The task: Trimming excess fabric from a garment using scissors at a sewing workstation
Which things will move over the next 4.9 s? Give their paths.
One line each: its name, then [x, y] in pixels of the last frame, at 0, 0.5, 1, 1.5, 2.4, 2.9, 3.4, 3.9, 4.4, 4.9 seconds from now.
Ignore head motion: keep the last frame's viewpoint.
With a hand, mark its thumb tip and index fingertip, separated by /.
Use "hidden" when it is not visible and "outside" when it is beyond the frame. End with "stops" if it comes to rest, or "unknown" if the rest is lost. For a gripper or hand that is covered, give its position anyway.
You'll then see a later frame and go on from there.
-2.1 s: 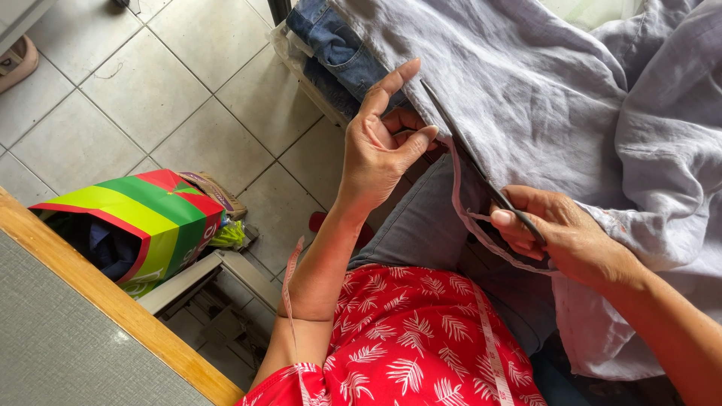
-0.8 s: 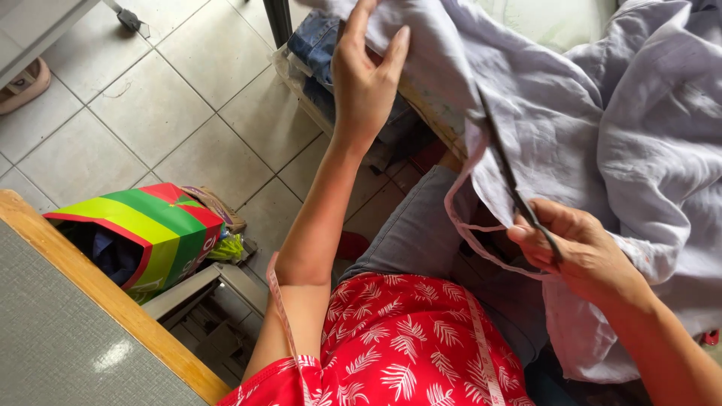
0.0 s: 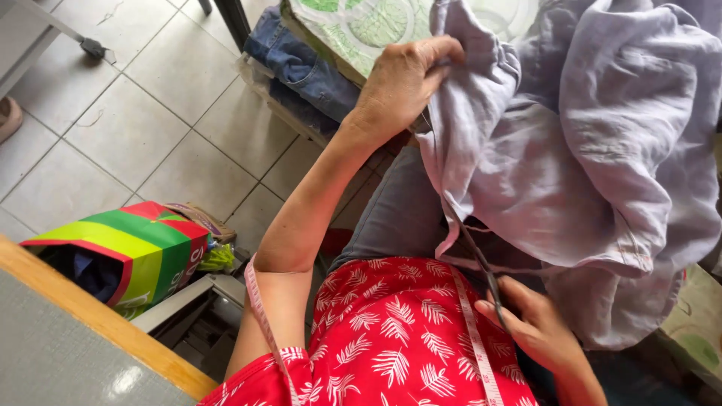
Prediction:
black metal scissors: [479, 257] [454, 258] [469, 268] [484, 275] [479, 269] [477, 257] [472, 251] [466, 248] [463, 251] [463, 245]
lavender shirt: [587, 158] [552, 160] [561, 171] [570, 179] [561, 177] [561, 174] stops
thin lavender fabric strip: [463, 262] [463, 262] [481, 264] [498, 265] [493, 264] [492, 264] [489, 261] [487, 256] [484, 259] [486, 263]
left hand: [448, 72]/[465, 61] [395, 123]/[388, 113] [449, 194]/[432, 153] [468, 205]/[476, 191] [459, 225]/[476, 182] [462, 233]/[477, 172] [456, 217]/[461, 159] [444, 209]/[452, 158] [440, 203]/[448, 157] [444, 214]/[442, 149]
right hand: [482, 307]/[489, 309] [453, 303]/[468, 312] [467, 320]/[483, 331] [480, 326]/[492, 337] [470, 321]/[490, 331] [468, 312]/[490, 323] [465, 302]/[481, 312] [462, 298]/[479, 310] stops

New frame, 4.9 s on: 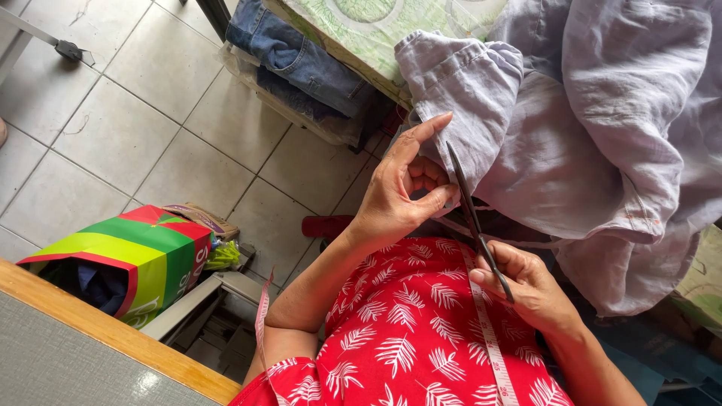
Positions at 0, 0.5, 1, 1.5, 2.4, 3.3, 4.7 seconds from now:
black metal scissors: [474, 221] [471, 216] [471, 215] [471, 213] [460, 211] [458, 210] [703, 290]
lavender shirt: [575, 133] [579, 132] [578, 132] [579, 133] [575, 133] [575, 135] [593, 161]
thin lavender fabric strip: [499, 238] [500, 234] [497, 234] [451, 220] [437, 221] [436, 226] [468, 227]
left hand: [454, 191]/[448, 121] [450, 182]/[440, 111] [450, 191]/[443, 110] [450, 196]/[430, 101] [434, 202]/[403, 91] [434, 210]/[423, 102] [382, 182]/[377, 109]
right hand: [471, 274]/[492, 281] [473, 266]/[484, 273] [475, 268]/[491, 274] [472, 266]/[492, 268] [482, 265]/[486, 268] [475, 259]/[486, 262] [670, 318]/[669, 315]

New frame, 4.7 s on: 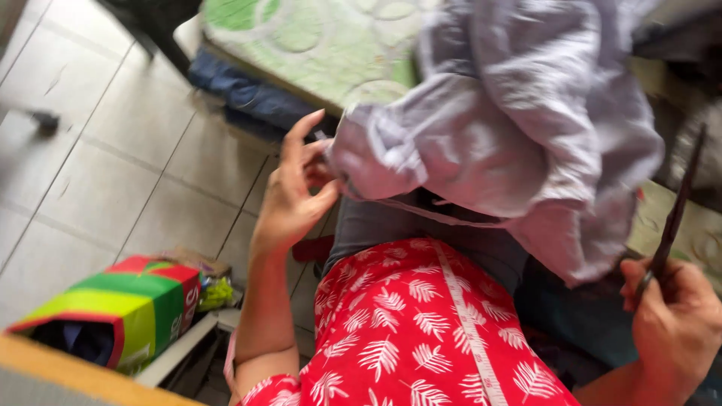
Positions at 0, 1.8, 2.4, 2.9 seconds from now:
black metal scissors: [666, 239] [666, 209] stops
lavender shirt: [519, 130] [594, 122] [617, 122] hidden
thin lavender fabric strip: [423, 212] [711, 392] [537, 262] [565, 263]
left hand: [337, 183]/[318, 115] [536, 217]/[553, 219] [558, 236]/[561, 225] unknown
right hand: [637, 270]/[636, 267] outside [565, 285]/[556, 282] [579, 263]/[591, 264]

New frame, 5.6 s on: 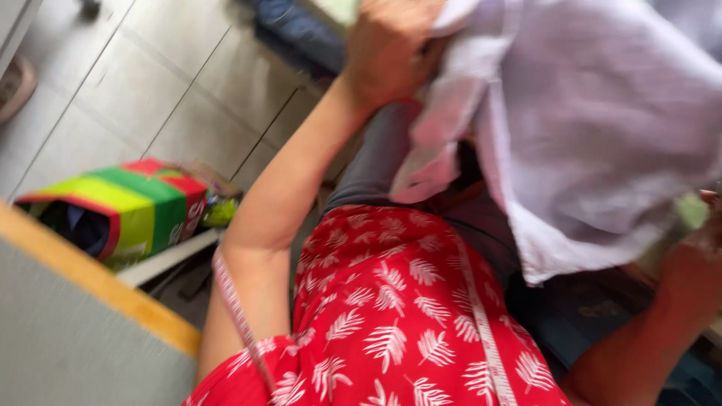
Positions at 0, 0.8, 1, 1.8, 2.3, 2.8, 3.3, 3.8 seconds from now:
black metal scissors: hidden outside [715, 235] [681, 231] [667, 220] [672, 224] [640, 241] [635, 229]
lavender shirt: [575, 124] [608, 79] [581, 59] [541, 42] [589, 52] [629, 50] outside outside
left hand: [450, 32]/[448, 17] [484, 16]/[473, 10] [445, 20]/[448, 3] [414, 31]/[414, 31] [442, 15]/[447, 12] [467, 9]/outside [553, 8]/outside outside

